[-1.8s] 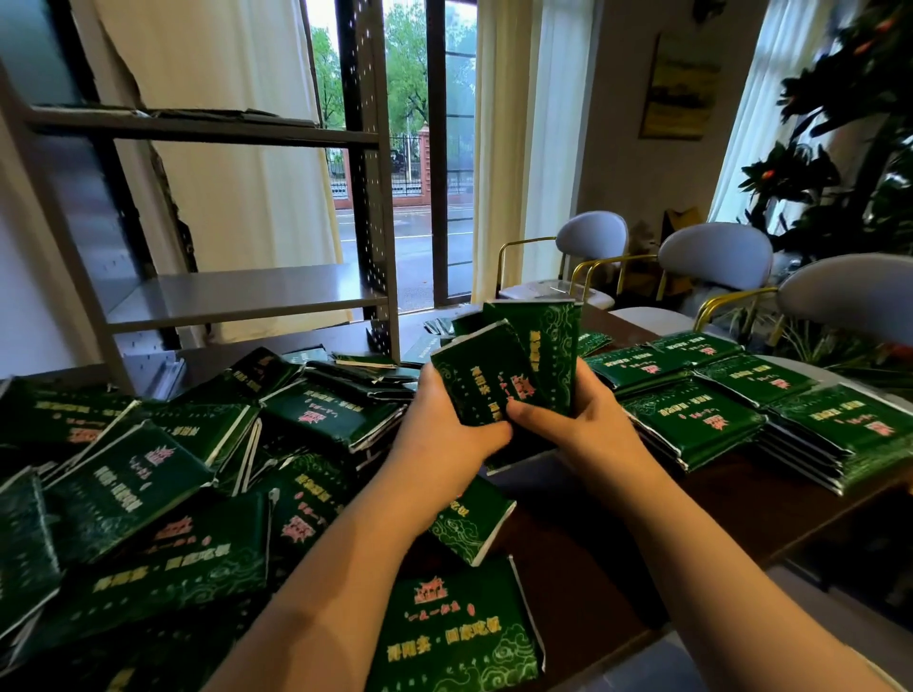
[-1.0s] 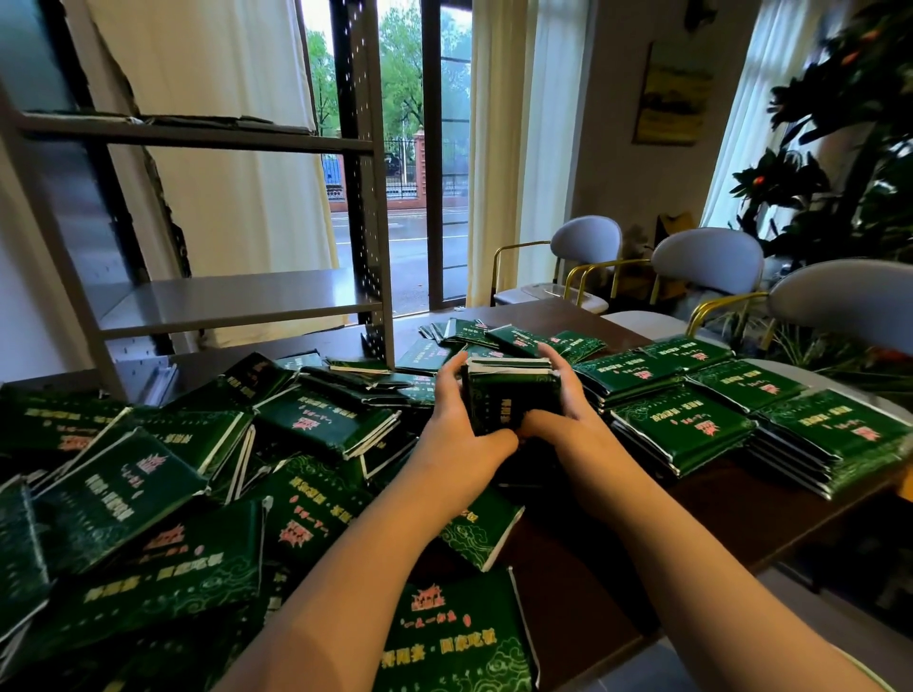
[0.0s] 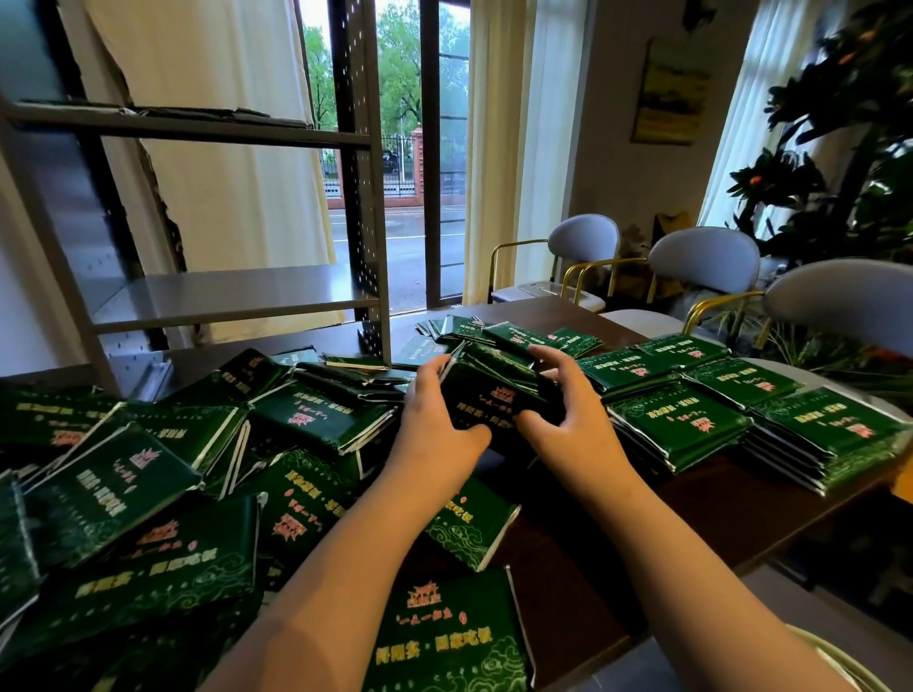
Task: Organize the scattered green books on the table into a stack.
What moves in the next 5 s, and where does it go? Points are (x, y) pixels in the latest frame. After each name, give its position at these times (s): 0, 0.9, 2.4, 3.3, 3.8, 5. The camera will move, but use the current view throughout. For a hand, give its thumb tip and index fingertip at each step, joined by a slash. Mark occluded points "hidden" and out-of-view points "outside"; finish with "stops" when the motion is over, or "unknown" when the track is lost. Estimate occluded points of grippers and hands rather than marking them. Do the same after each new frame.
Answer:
bunch of green booklets: (499, 392) (508, 405) (504, 348) (741, 480) (760, 485) (751, 483)
left hand: (481, 429)/(455, 357) (482, 443)/(468, 350) (460, 351)/(423, 307) (711, 502)/(697, 467) (745, 524)/(714, 465) (568, 419)/(554, 377)
right hand: (520, 413)/(520, 345) (524, 421)/(550, 343) (556, 373)/(552, 340) (808, 471)/(792, 460) (817, 493)/(833, 470) (577, 392)/(582, 361)

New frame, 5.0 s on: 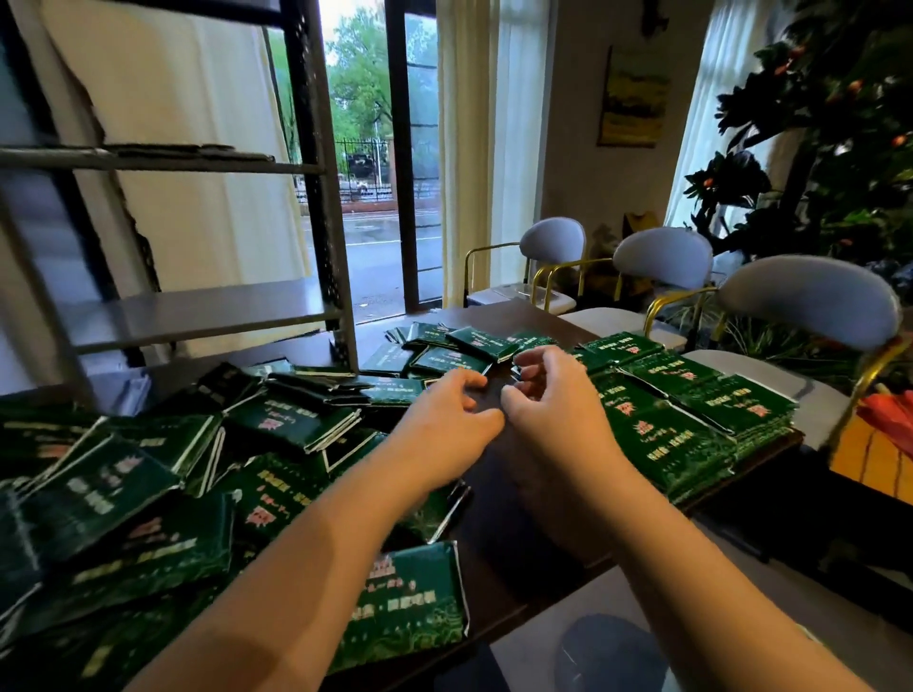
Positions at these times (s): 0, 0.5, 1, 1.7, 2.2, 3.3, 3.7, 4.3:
bunch of green booklets: (464, 348) (464, 348) (459, 349) (453, 356) (454, 358) (438, 401) (435, 368) (457, 383)
left hand: (501, 409)/(492, 374) (450, 325)/(441, 307) (438, 336)/(413, 310) (433, 332)/(384, 311) (437, 344)/(408, 322) (418, 418)/(412, 353) (424, 387)/(411, 304) (442, 400)/(422, 350)
right hand: (510, 386)/(516, 360) (502, 310)/(502, 304) (473, 336)/(511, 338) (471, 348)/(502, 329) (479, 348)/(523, 316) (432, 374)/(440, 365) (436, 344)/(442, 327) (456, 356)/(450, 325)

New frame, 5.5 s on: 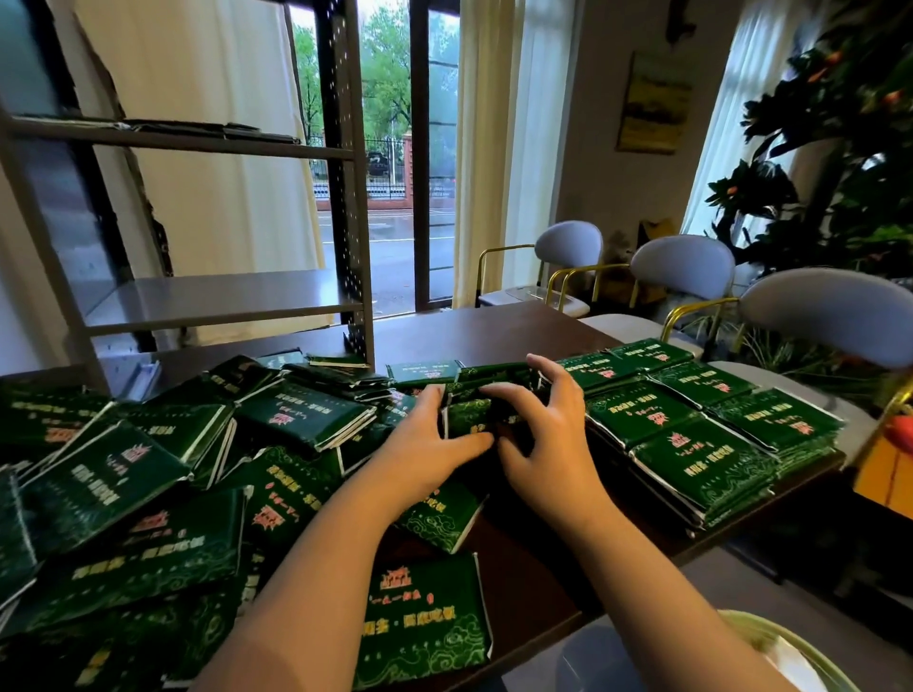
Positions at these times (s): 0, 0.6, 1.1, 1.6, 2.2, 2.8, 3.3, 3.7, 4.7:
bunch of green booklets: (482, 404) (489, 417) (495, 420) (496, 423) (496, 423) (497, 422) (499, 426) (505, 417) (463, 411)
left hand: (494, 436)/(474, 404) (456, 451)/(446, 409) (472, 457)/(451, 381) (474, 453)/(446, 374) (466, 449)/(431, 360) (476, 421)/(442, 378) (463, 406)/(437, 395) (472, 397)/(452, 398) (425, 430)/(376, 350)
right hand: (498, 433)/(485, 387) (508, 435)/(549, 349) (505, 441)/(536, 360) (520, 452)/(527, 394) (542, 458)/(526, 388) (542, 409)/(552, 418) (521, 402)/(539, 464) (515, 407)/(536, 469) (445, 334)/(471, 323)

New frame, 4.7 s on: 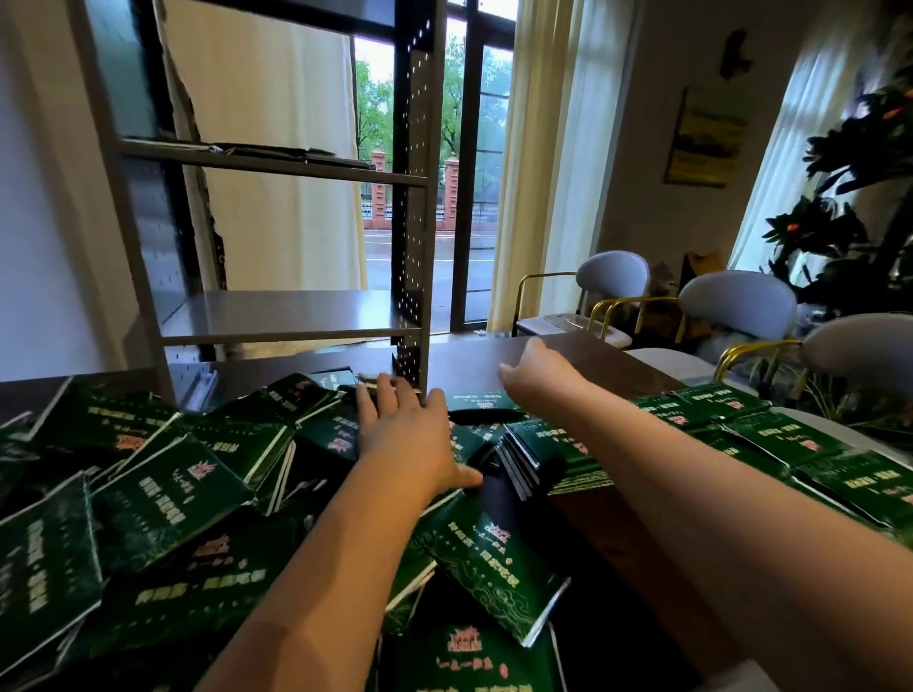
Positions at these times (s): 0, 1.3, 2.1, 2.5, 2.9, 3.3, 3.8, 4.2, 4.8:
bunch of green booklets: (479, 407) (468, 369) (511, 399) (553, 416) (578, 455) (554, 543) (556, 488) (592, 469) (626, 496)
left hand: (482, 467)/(433, 377) (449, 442)/(444, 395) (478, 373)/(491, 343) (554, 409)/(560, 421) (565, 467)/(542, 426) (476, 607)/(481, 495) (478, 502)/(510, 407) (568, 482)/(545, 345) (589, 506)/(586, 417)
right hand: (504, 365)/(529, 355) (488, 364)/(496, 354) (520, 377)/(531, 355) (559, 381)/(554, 386) (592, 431)/(592, 404) (563, 507)/(543, 473) (575, 469)/(566, 421) (611, 470)/(650, 380) (718, 462)/(702, 447)

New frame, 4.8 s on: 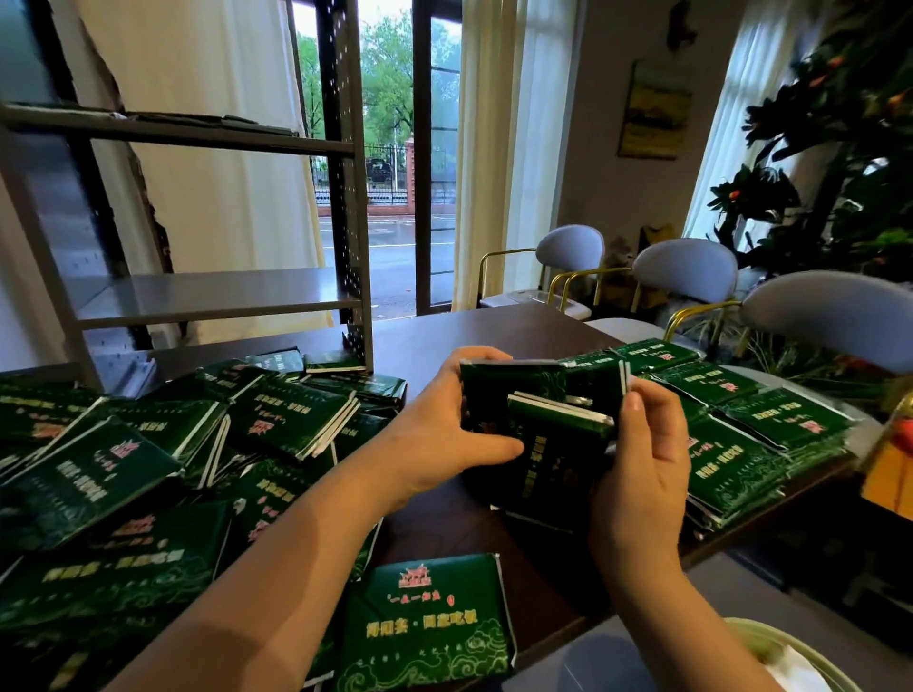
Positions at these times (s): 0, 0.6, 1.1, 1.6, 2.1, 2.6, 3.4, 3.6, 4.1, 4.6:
bunch of green booklets: (545, 435) (535, 433) (540, 417) (533, 417) (565, 442) (553, 468) (549, 469) (556, 460) stops
bunch of green booklets: (425, 621) (425, 621) (425, 621) (425, 621) (425, 621) (425, 621) (425, 621) (425, 621) (425, 621) (418, 581)
left hand: (516, 450)/(511, 367) (539, 461)/(527, 365) (539, 460)/(514, 352) (514, 459)/(497, 342) (561, 483)/(535, 414) (544, 470)/(505, 446) (499, 438)/(472, 457) (497, 434)/(479, 446) (477, 406)/(460, 423) (354, 472)/(320, 408)
right hand: (629, 398)/(612, 384) (589, 356)/(565, 355) (544, 403)/(546, 366) (515, 442)/(549, 362) (575, 429)/(563, 421) (592, 481)/(584, 461) (608, 512)/(590, 495) (611, 504)/(595, 486) (468, 622)/(490, 514) (395, 652)/(412, 534)

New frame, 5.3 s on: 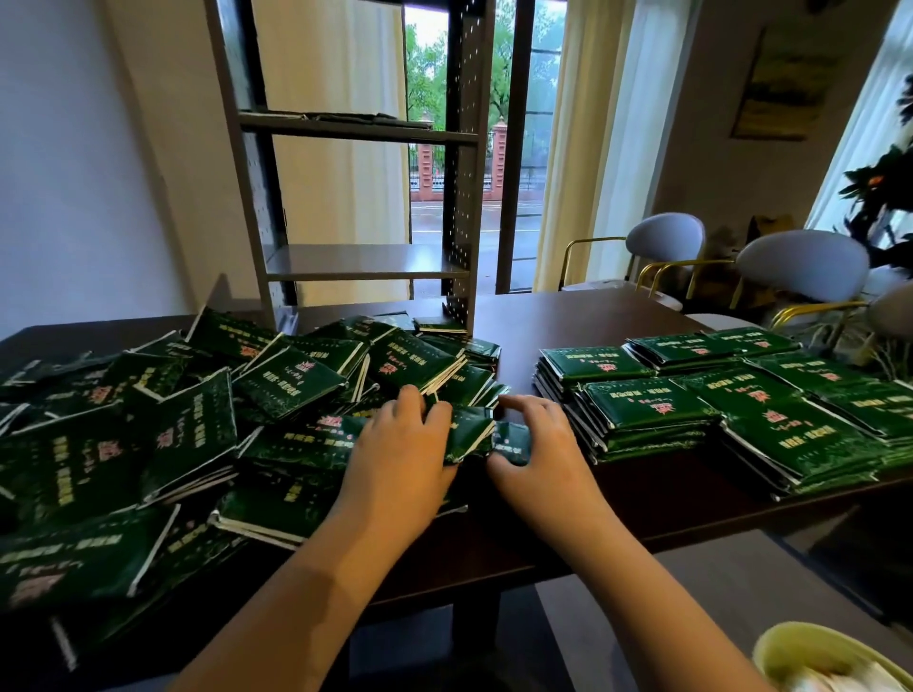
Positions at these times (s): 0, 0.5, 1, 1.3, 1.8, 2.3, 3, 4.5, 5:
bunch of green booklets: (485, 439) (500, 450) (477, 443) (511, 431) (497, 448) (474, 435) (470, 447) (485, 447) (547, 466)
left hand: (465, 449)/(451, 392) (522, 500)/(507, 410) (432, 477)/(440, 409) (408, 454)/(408, 399) (512, 488)/(494, 426) (465, 473)/(400, 355) (458, 488)/(420, 370) (448, 469)/(412, 383) (503, 483)/(456, 408)
right hand: (488, 454)/(492, 398) (499, 434)/(514, 408) (482, 439)/(504, 413) (513, 423)/(551, 387) (499, 405)/(504, 403) (495, 459)/(540, 366) (484, 473)/(510, 366) (526, 470)/(502, 437) (613, 487)/(600, 441)

